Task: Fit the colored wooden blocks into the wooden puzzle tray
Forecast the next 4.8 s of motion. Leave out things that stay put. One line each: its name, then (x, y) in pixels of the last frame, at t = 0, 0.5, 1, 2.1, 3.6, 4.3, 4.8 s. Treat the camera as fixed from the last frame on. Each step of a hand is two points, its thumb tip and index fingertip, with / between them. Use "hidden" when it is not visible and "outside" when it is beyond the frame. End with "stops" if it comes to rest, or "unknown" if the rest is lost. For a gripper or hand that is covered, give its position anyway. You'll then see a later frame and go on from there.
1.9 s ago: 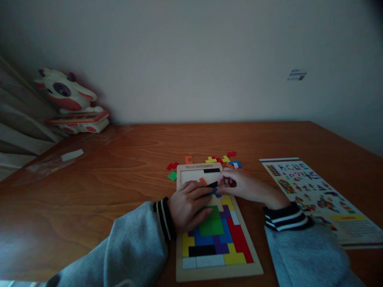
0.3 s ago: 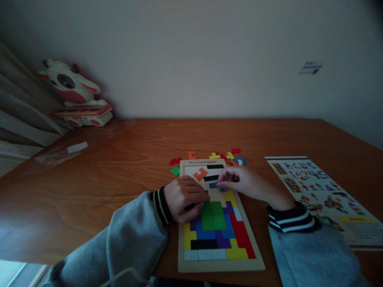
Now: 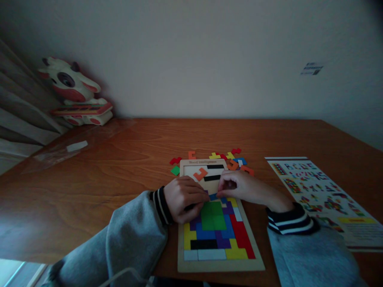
black wooden bar: (212, 178) (212, 178) (210, 179) hidden (229, 158) stops
black wooden bar: (215, 167) (215, 167) (215, 167) (213, 167) (231, 155) stops
orange wooden block: hidden hidden (195, 186) (195, 186) (190, 184) (191, 178) hidden
left hand: (201, 205)/(214, 202) (202, 206)/(213, 204) (197, 177)/(198, 171) (201, 175)/(200, 169) (192, 191)/(196, 177) (191, 180)/(193, 175) (191, 176)/(193, 172)
right hand: (216, 195)/(220, 193) (215, 193)/(220, 192) (215, 179)/(214, 177) (221, 167)/(216, 167) (209, 178)/(207, 178) (211, 175)/(208, 176) (211, 175)/(207, 174)

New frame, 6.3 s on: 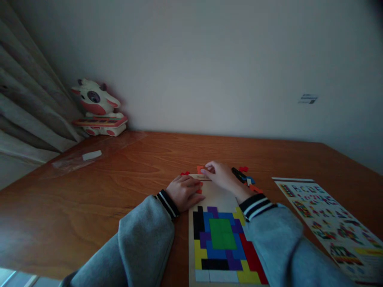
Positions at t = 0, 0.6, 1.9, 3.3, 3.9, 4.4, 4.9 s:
orange wooden block: (200, 169) (198, 165) (206, 187) (200, 189) stops
orange wooden block: (257, 189) (257, 189) (257, 189) (257, 189) (258, 189) (259, 190) (236, 177)
left hand: (203, 196)/(203, 187) (198, 194)/(199, 191) (197, 194)/(197, 187) (190, 193)/(197, 187) (191, 198)/(203, 188) (185, 183)/(189, 174) (185, 183)/(188, 176)
right hand: (203, 170)/(205, 169) (200, 169)/(199, 163) (211, 182)/(207, 181) (203, 194)/(199, 183) (240, 176)/(241, 173) (254, 190)/(255, 189) (235, 175)/(233, 173)

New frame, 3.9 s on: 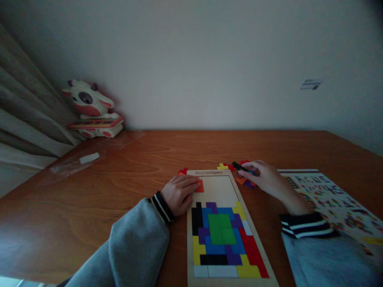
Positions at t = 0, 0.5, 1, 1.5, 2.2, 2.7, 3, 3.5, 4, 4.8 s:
orange wooden block: hidden hidden hidden hidden (176, 175) (191, 172) (222, 181) (223, 186) stops
orange wooden block: (259, 183) (260, 183) (236, 171) (228, 181) stops
left hand: (190, 196)/(202, 185) (183, 181)/(188, 172) (183, 181)/(186, 174) (182, 180)/(186, 173) (182, 177)/(184, 170) (195, 171)/(197, 171) (219, 174)/(219, 174) (224, 198)/(223, 192) (227, 202)/(228, 189) (194, 180)/(198, 177)
right hand: (240, 171)/(241, 167) (255, 184)/(256, 182) (235, 170)/(232, 167) (226, 178)/(222, 176) (229, 176)/(225, 174) (235, 170)/(231, 171) (233, 173)/(231, 173) (229, 184)/(225, 176) (230, 182)/(226, 177) (239, 177)/(236, 174)

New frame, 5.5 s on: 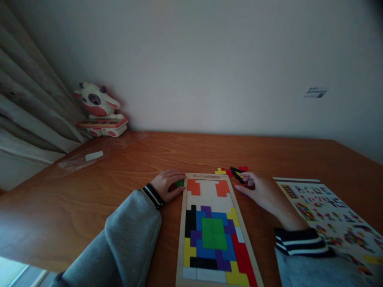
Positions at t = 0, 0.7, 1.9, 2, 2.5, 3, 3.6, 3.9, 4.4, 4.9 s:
orange wooden block: hidden (244, 184) (234, 172) (239, 167) (240, 176) hidden hidden hidden hidden (246, 185)
red wooden block: (229, 173) (229, 173) (229, 173) (229, 173) (229, 173) (229, 173) (228, 172) (229, 171) (231, 173) (198, 182)
left hand: (183, 188)/(187, 177) (179, 185)/(182, 178) (180, 185)/(184, 175) (181, 184)/(184, 173) (176, 178)/(181, 175) (184, 185)/(189, 181) (186, 187)/(191, 183) (185, 187)/(191, 184) (185, 190)/(192, 186) (185, 193)/(194, 190)
right hand: (238, 184)/(239, 177) (237, 187)/(241, 183) (235, 174)/(235, 166) (244, 170)/(244, 165) (245, 174)/(243, 173) (235, 178)/(230, 168) (232, 173)/(230, 170) (230, 174)/(229, 169) (233, 172)/(234, 171) (205, 186)/(198, 188)

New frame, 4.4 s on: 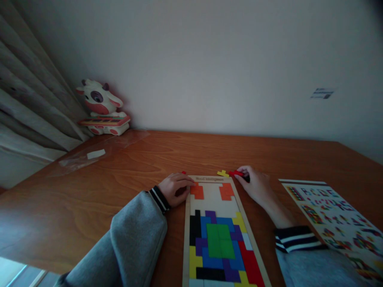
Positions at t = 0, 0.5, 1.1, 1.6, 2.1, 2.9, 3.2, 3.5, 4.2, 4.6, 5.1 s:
red wooden block: (236, 174) (203, 182) (202, 187) stops
red wooden block: (249, 169) (249, 169) (249, 169) (247, 170) (257, 173) (260, 173) (260, 174) (260, 172) (213, 190) (213, 187) (216, 186)
left hand: (189, 191)/(197, 186) (189, 193)/(198, 190) (189, 194)/(199, 190) (197, 204)/(204, 194) (197, 204)/(203, 194) (197, 204)/(204, 194) (197, 204)/(204, 195) (197, 204)/(204, 194) (197, 203)/(204, 194) (197, 204)/(205, 194) (194, 194)/(199, 186)
right hand: (238, 173)/(239, 172) (210, 187)/(203, 188) (211, 192)/(200, 182) (249, 174)/(247, 166) (251, 172)/(251, 169) (254, 174)/(255, 168) (257, 175)/(259, 171) (262, 173)/(260, 168) (215, 184)/(210, 183) (215, 194)/(208, 189) (240, 175)/(235, 172)

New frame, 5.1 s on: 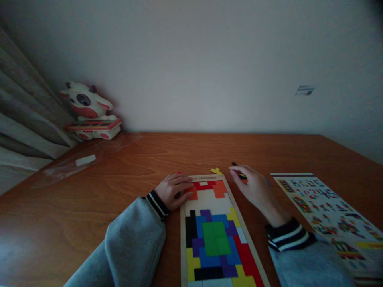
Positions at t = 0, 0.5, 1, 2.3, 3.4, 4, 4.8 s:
left hand: (190, 195)/(195, 186) (186, 195)/(189, 182) (186, 193)/(189, 181) (176, 187)/(182, 175) (178, 186)/(182, 177) (176, 186)/(181, 177) (179, 180)/(180, 176)
right hand: (234, 173)/(229, 170) (230, 183)/(230, 172) (219, 196)/(217, 178) (243, 183)/(242, 175) (242, 178)/(236, 173) (241, 178)/(237, 174) (235, 174)/(233, 171)

